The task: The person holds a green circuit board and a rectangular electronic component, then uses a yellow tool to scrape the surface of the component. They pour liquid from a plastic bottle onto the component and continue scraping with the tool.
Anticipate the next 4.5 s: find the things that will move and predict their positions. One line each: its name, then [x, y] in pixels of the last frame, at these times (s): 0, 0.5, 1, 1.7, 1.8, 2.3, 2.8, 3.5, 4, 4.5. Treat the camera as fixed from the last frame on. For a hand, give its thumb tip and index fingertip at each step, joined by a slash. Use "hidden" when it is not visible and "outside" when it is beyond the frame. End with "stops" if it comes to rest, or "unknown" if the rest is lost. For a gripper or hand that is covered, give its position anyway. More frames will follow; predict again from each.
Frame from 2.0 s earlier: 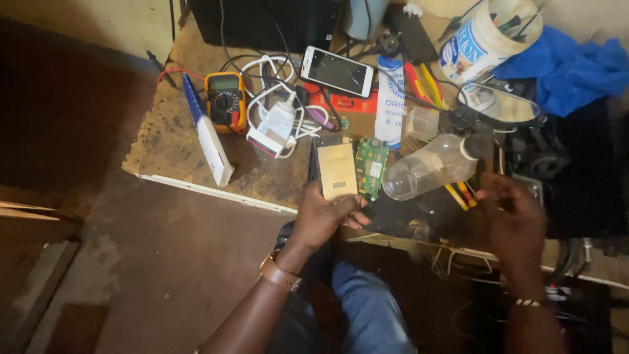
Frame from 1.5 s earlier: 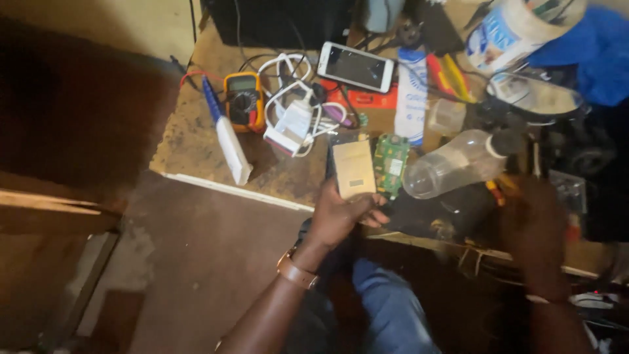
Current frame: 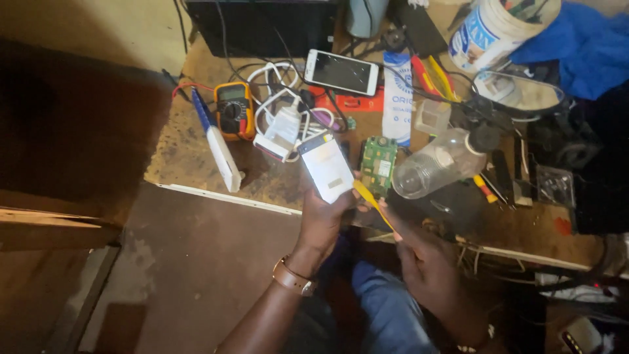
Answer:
phone display panel: [326, 167] [325, 166] [333, 171] [338, 172] [340, 172] [356, 184] [358, 215] [353, 224] [354, 225] [355, 229]
yellow toothbrush: [377, 206] [386, 215] [381, 204] [423, 211] [438, 205] [407, 183] [403, 207] [405, 212] [480, 183] [457, 202]
clear plastic bottle with black cap: [444, 162] [444, 162] [444, 162] [444, 162] [444, 162] [444, 162] [444, 162] [444, 162] [444, 162] [433, 176]
left hand: [360, 192]/[348, 171] [358, 188]/[345, 166] [363, 193]/[362, 179] [368, 194]/[367, 178] [371, 197]/[369, 181] [372, 202]/[383, 181] [341, 183]/[361, 170] [350, 186]/[362, 185] [352, 187]/[347, 193] [360, 190]/[350, 194]
right hand: [402, 238]/[384, 207] [417, 248]/[396, 213] [403, 237]/[389, 206] [439, 244]/[433, 210] [450, 242]/[449, 212] [390, 212]/[394, 193] [382, 225]/[385, 209] [396, 227]/[398, 213] [423, 199]/[489, 147] [422, 202]/[434, 151]

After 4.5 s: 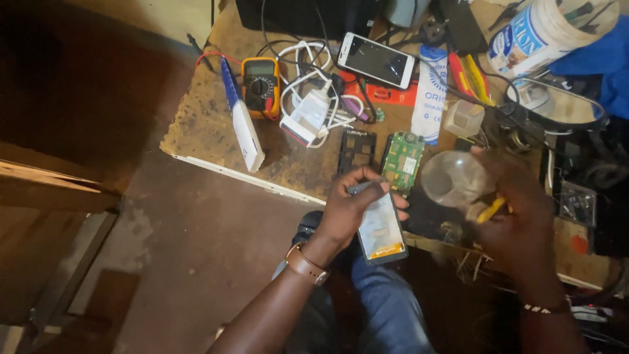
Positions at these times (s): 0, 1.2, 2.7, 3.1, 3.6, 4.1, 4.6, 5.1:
yellow toothbrush: [491, 209] [436, 189] [491, 237] [408, 204] stops
clear plastic bottle with black cap: [470, 179] [460, 139] [502, 177] stops
left hand: [389, 186]/[378, 188] [391, 189]/[390, 187] [391, 186]/[387, 189] [389, 185]/[383, 186] [376, 187]/[378, 184] stops
right hand: [452, 205]/[475, 154] [478, 173]/[439, 135] [491, 251]/[503, 233] [432, 240]/[416, 210] [426, 239]/[412, 209] [431, 240]/[414, 209] [434, 244]/[414, 211] [437, 245]/[414, 213]

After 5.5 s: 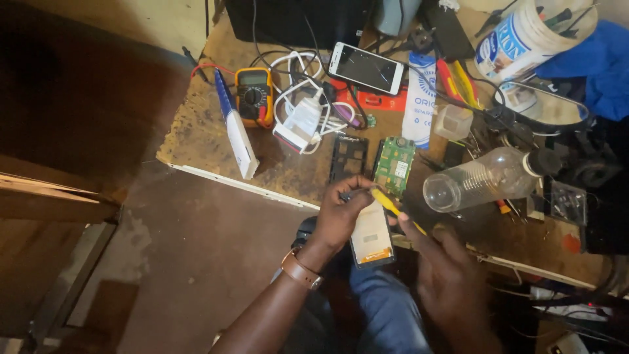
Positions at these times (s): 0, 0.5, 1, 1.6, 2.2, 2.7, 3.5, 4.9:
phone display panel: [370, 229] [369, 227] [372, 227] [371, 229] [367, 226] [366, 227] [368, 208] [377, 216]
yellow toothbrush: [398, 211] [416, 198] [422, 192] [400, 212] [398, 205] [413, 234] [419, 221] [394, 211]
left hand: [373, 195]/[375, 191] [374, 193]/[374, 192] [385, 193]/[381, 195] [375, 194]/[374, 193] [368, 188]/[372, 185] [353, 187]/[375, 182] [337, 171]/[396, 164] [358, 183]/[413, 180]
right hand: [436, 256]/[410, 217] [436, 240]/[423, 206] [437, 236]/[425, 203] [422, 244]/[405, 216] [422, 242]/[405, 212] [400, 253]/[390, 243] [432, 243]/[430, 226] [421, 237]/[416, 217]

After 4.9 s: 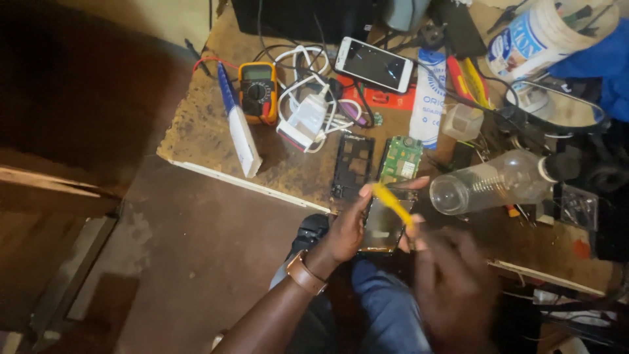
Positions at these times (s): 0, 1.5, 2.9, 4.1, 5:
phone display panel: [385, 218] [387, 201] [359, 189] [358, 189] [365, 197]
yellow toothbrush: [403, 213] [455, 202] [410, 241] [410, 222] [442, 215]
left hand: [367, 184]/[423, 182] [405, 225]/[405, 157] [377, 187]/[385, 163] [376, 187]/[378, 177] [381, 202]/[403, 187]
right hand: [430, 240]/[426, 220] [425, 213]/[434, 208] [407, 277]/[418, 237] [413, 263]/[414, 222] [437, 258]/[452, 218]

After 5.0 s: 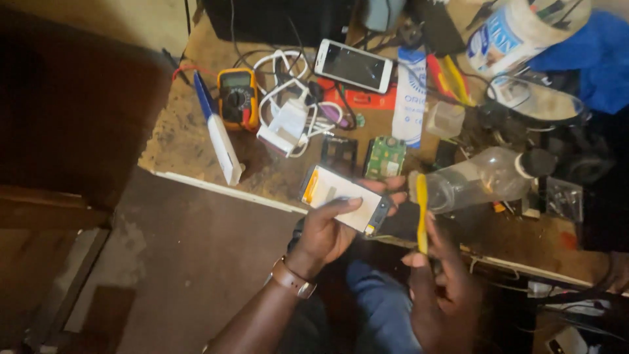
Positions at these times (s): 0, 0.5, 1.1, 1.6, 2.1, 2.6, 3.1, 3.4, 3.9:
phone display panel: [344, 200] [348, 202] [355, 191] [378, 211] [374, 206] [373, 202] [371, 201] [374, 207] [361, 195]
yellow toothbrush: [423, 214] [413, 252] [407, 257] [412, 221] [410, 227] [410, 226] [403, 217] [407, 221] [401, 248]
left hand: [360, 204]/[382, 188] [364, 209]/[373, 181] [371, 206]/[371, 193] [392, 227]/[398, 215] [389, 221]/[394, 211] [387, 220]/[394, 206] [386, 216]/[389, 205] [390, 221]/[391, 218] [377, 207]/[379, 196]
right hand: [418, 258]/[433, 217] [411, 292]/[421, 251] [412, 294]/[415, 260] [417, 256]/[415, 219] [422, 262]/[413, 227] [422, 267]/[416, 232] [417, 261]/[408, 224] [420, 265]/[412, 230] [416, 284]/[404, 254]

